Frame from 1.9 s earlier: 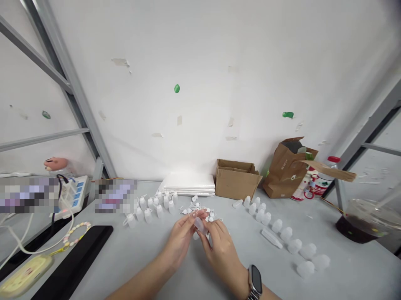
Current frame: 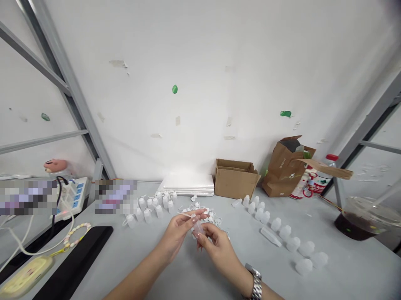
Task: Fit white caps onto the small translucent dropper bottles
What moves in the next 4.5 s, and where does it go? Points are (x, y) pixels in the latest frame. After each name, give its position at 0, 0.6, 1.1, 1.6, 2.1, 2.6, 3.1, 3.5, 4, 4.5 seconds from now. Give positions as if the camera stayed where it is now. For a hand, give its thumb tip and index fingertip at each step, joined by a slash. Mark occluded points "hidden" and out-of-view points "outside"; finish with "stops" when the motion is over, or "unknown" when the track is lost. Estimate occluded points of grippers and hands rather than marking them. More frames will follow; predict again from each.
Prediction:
left hand: (197, 215)/(203, 221) (197, 214)/(203, 218) (200, 217)/(207, 212) (201, 218)/(206, 212) (193, 212)/(201, 213) (199, 215)/(206, 216) (200, 218)/(209, 211) (201, 221)/(207, 210) (201, 218)/(210, 209) (202, 220)/(207, 215)
right hand: (196, 231)/(196, 238) (196, 230)/(195, 239) (198, 229)/(197, 239) (198, 227)/(197, 237) (200, 226)/(195, 241) (206, 220)/(199, 233) (206, 222)/(199, 236) (207, 222)/(199, 236) (205, 222)/(199, 237) (203, 222)/(199, 232)

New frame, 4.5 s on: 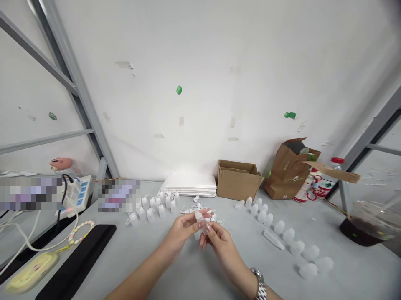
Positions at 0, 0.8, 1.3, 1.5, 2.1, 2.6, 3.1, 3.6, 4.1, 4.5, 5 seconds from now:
white cap with tether ring: (199, 217) hidden hidden hidden (191, 216) (190, 211) (194, 212) (194, 212) (193, 211) (196, 212) (199, 211)
left hand: (205, 221)/(209, 216) (187, 203)/(193, 202) (187, 203)/(195, 202) (188, 205)/(194, 202) (194, 207)/(204, 214) (191, 205)/(199, 205) (194, 208)/(205, 211) (195, 210)/(199, 212) (194, 208)/(199, 208) (196, 211)/(202, 208) (197, 212)/(204, 208)
right hand: (206, 223)/(201, 232) (205, 225)/(204, 228) (203, 226)/(203, 227) (200, 231)/(202, 230) (203, 228)/(203, 231) (205, 224)/(206, 231) (204, 224)/(203, 232) (204, 225)/(203, 231) (204, 224)/(205, 229) (206, 224)/(205, 227) (203, 228)/(203, 227)

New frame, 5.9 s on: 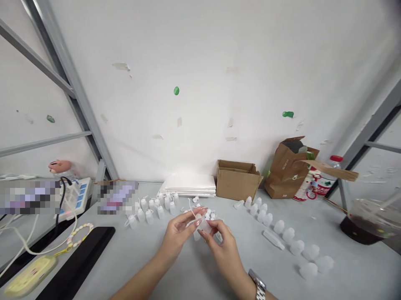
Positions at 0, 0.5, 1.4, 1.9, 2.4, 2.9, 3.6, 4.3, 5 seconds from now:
white cap with tether ring: (198, 217) (199, 217) (193, 228) (191, 222) (199, 217) (201, 218) (195, 217) stops
left hand: (199, 221)/(202, 209) (199, 219)/(206, 210) (203, 228)/(203, 226) (199, 222)/(197, 222) (199, 220)/(203, 210) (197, 221)/(207, 210) (194, 215)/(202, 210) (194, 212)/(204, 214) (198, 214)/(203, 215)
right hand: (203, 230)/(205, 227) (202, 233)/(205, 232) (204, 231)/(204, 227) (208, 223)/(201, 216) (212, 221)/(209, 220) (200, 234)/(203, 234) (202, 228)/(198, 227) (198, 231)/(205, 232) (201, 232)/(207, 233)

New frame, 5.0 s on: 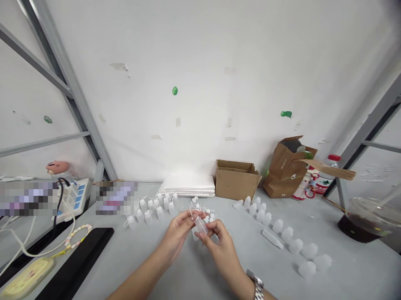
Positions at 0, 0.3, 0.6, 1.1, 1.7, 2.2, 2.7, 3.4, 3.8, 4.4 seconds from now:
right hand: (200, 232)/(206, 233) (201, 232)/(205, 230) (200, 228)/(194, 228) (204, 230)/(203, 234) (210, 229)/(204, 224) (211, 230)/(203, 226) (211, 228)/(205, 228) (209, 228)/(206, 227) (201, 228)/(203, 233) (200, 227)/(204, 236)

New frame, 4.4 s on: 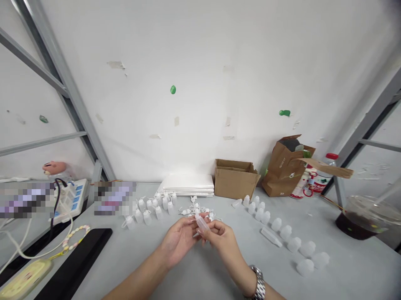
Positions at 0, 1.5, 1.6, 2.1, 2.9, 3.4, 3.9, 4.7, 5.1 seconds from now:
small translucent dropper bottle: (202, 224) (199, 226) (200, 227) (200, 223) (199, 228) (198, 228) (202, 223) (196, 217) (199, 222)
white cap with tether ring: (197, 215) (197, 217) (198, 218) (194, 216) (194, 219) (193, 219) (197, 215) (189, 209) (196, 212)
left hand: (194, 220)/(206, 215) (198, 215)/(205, 212) (199, 215)/(206, 211) (200, 221)/(201, 208) (194, 211)/(203, 214) (194, 212)/(200, 215) (198, 219)/(204, 209) (194, 212)/(199, 208) (198, 217)/(204, 212)
right hand: (199, 227)/(203, 235) (199, 232)/(200, 235) (199, 232)/(201, 236) (200, 230)/(198, 224) (203, 233)/(201, 233) (199, 236)/(198, 230) (200, 230)/(199, 228) (207, 220)/(205, 218) (205, 221)/(197, 226)

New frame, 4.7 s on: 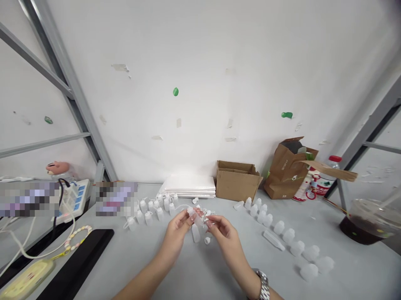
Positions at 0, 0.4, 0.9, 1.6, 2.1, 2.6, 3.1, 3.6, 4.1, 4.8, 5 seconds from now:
small translucent dropper bottle: (197, 219) (201, 224) (202, 224) (201, 227) (201, 226) (200, 228) (199, 232) (198, 236) (196, 238) (198, 230) (199, 227)
white cap with tether ring: (190, 211) (197, 214) (201, 215) (199, 217) (200, 218) (198, 218) (198, 220) (196, 224) (194, 227) (194, 222) (194, 220)
left hand: (196, 214)/(200, 210) (200, 219)/(205, 213) (197, 220)/(203, 208) (200, 221)/(206, 216) (197, 220)/(207, 216) (195, 221)/(204, 219) (195, 221)/(204, 222) (196, 225)/(202, 228) (196, 228)/(199, 227) (200, 231)/(201, 227) (203, 229)/(204, 221)
right hand: (208, 222)/(206, 220) (207, 223)/(198, 229) (199, 232)/(203, 233) (198, 234)/(199, 236) (199, 233)/(200, 239) (198, 234)/(199, 238) (200, 236)/(197, 244) (200, 241)/(198, 251) (198, 245)/(199, 255) (197, 237)/(199, 241) (197, 237)/(201, 235)

